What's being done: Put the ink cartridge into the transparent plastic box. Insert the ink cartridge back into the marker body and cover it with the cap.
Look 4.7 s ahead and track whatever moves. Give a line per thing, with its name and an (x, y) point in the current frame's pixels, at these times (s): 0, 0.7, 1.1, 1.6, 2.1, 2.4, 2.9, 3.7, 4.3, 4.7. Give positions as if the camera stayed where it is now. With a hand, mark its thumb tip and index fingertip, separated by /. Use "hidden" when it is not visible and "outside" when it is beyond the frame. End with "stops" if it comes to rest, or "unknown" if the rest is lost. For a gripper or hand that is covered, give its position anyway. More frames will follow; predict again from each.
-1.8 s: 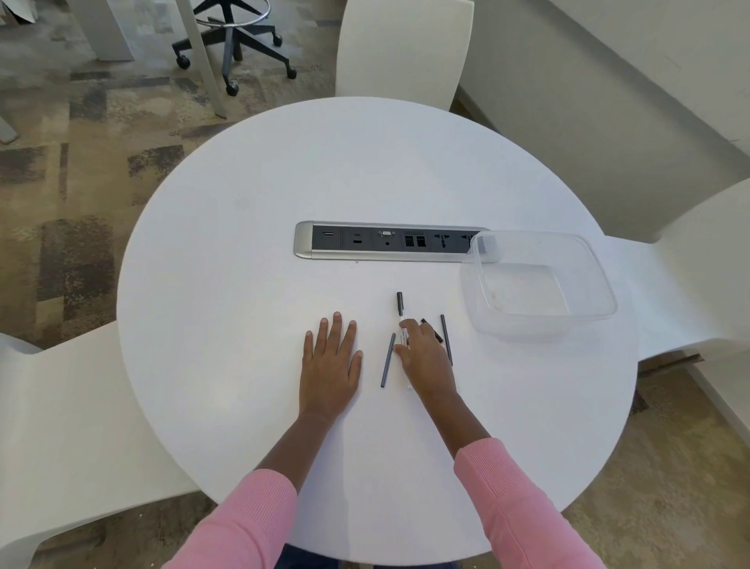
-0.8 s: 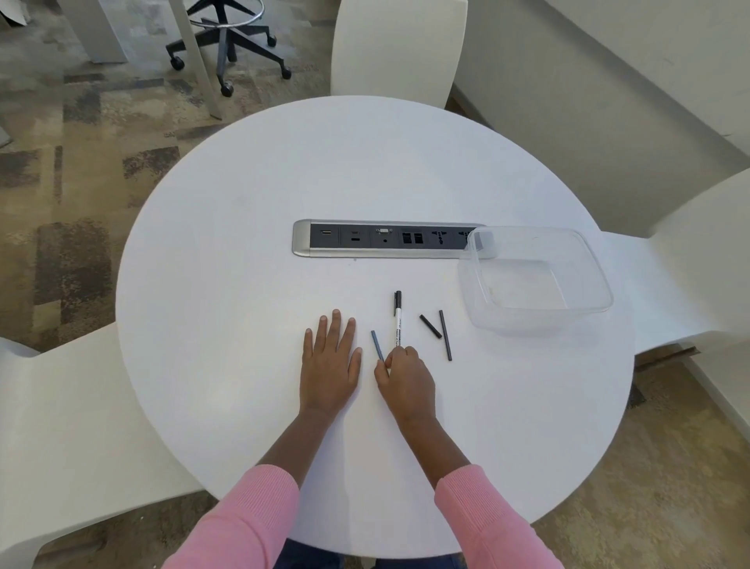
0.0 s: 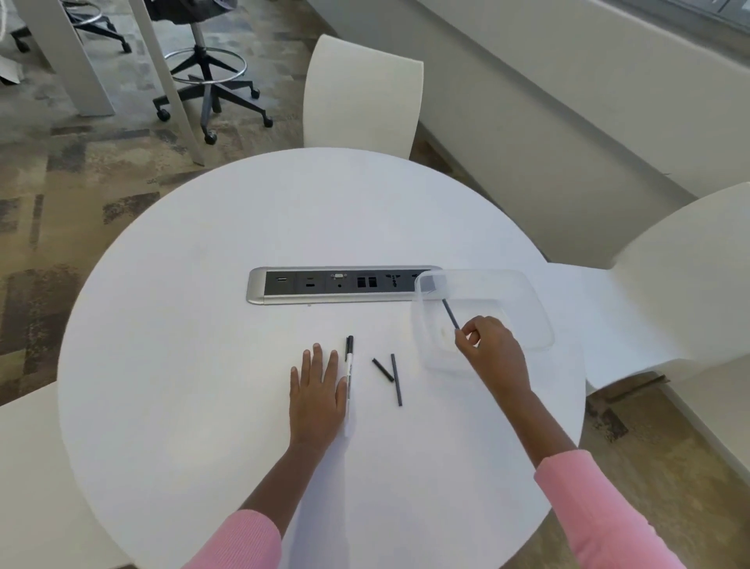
white marker body with black tip cap: (348, 385) (348, 385) (348, 385) (348, 385) (348, 385) (347, 382) (329, 354) (338, 369) (333, 365) (317, 365)
left hand: (339, 382)/(331, 354) (352, 358)/(334, 366) (349, 359)/(330, 352) (331, 368)/(322, 348) (345, 378)/(330, 381) (351, 380)/(336, 380) (333, 352)/(340, 361) (344, 367)/(349, 368) (352, 359)/(356, 357) (338, 355)/(338, 354)
right hand: (461, 332)/(465, 338) (475, 320)/(478, 322) (472, 306)/(478, 308) (403, 361)/(403, 366) (396, 385)/(404, 386) (402, 392)/(404, 396) (386, 385)/(383, 380) (380, 369)/(382, 366) (377, 375)/(385, 341) (392, 376)/(385, 358)

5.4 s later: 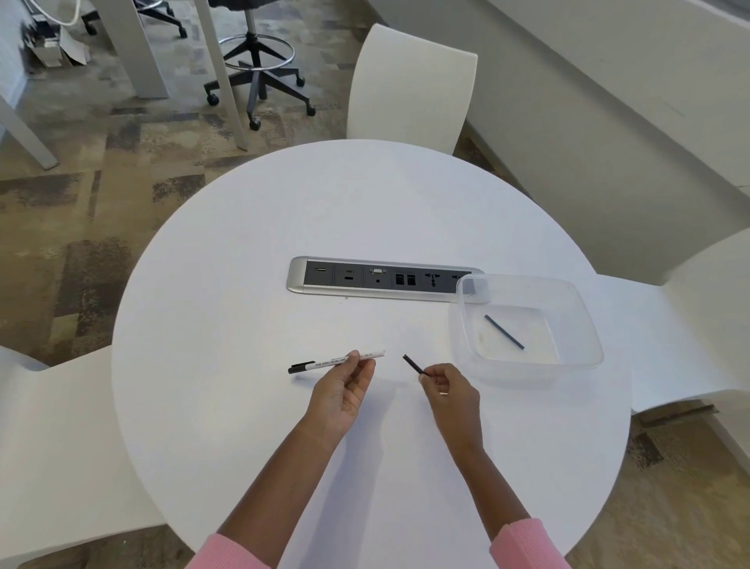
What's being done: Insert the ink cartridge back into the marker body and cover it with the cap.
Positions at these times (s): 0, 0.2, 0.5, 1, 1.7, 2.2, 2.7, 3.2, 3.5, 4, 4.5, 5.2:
white marker body with black tip cap: (337, 361) (339, 362) (347, 363) (345, 359) (356, 347) (351, 347) (348, 338) (346, 347) (348, 346) (347, 342) (348, 346) (342, 346)
short black end cap: (415, 366) (412, 364) (411, 361) (412, 366) (415, 371) (416, 372) (414, 373) (412, 374) (412, 374) (409, 379) (406, 384) (406, 377)
left hand: (362, 356)/(362, 355) (365, 358)/(366, 356) (372, 360)/(372, 359) (370, 358)/(372, 359) (378, 350)/(384, 351) (386, 353)/(391, 352) (394, 352)/(399, 355) (395, 358)/(398, 362) (393, 357)/(397, 360) (394, 357)/(398, 361) (393, 364)/(398, 372) (389, 359)/(397, 364)
right hand: (425, 377)/(424, 376) (425, 369)/(424, 365) (424, 368)/(423, 363) (426, 372)/(418, 366) (410, 374)/(407, 366) (412, 376)/(409, 366) (414, 367)/(409, 382) (414, 363)/(400, 389) (409, 374)/(411, 377) (407, 366)/(411, 397) (405, 375)/(415, 395) (410, 376)/(407, 388)

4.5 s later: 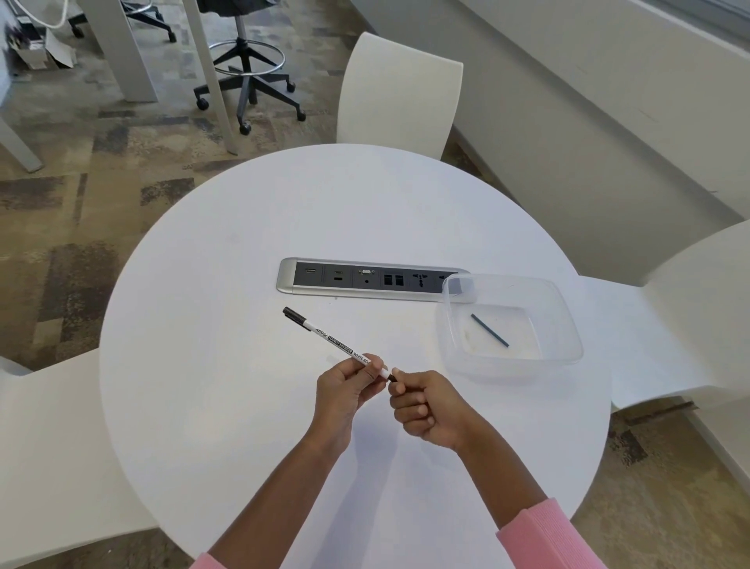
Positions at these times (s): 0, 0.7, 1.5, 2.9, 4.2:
short black end cap: (393, 379) (393, 372) (404, 381) hidden (389, 402)
left hand: (380, 360)/(385, 368) (377, 355)/(384, 360) (395, 364)/(397, 374) (384, 365)/(391, 374) (381, 376)/(386, 384)
right hand: (392, 370)/(401, 389) (397, 371)/(394, 384) (402, 372)/(412, 393) (393, 377)/(398, 397) (387, 386)/(385, 418)

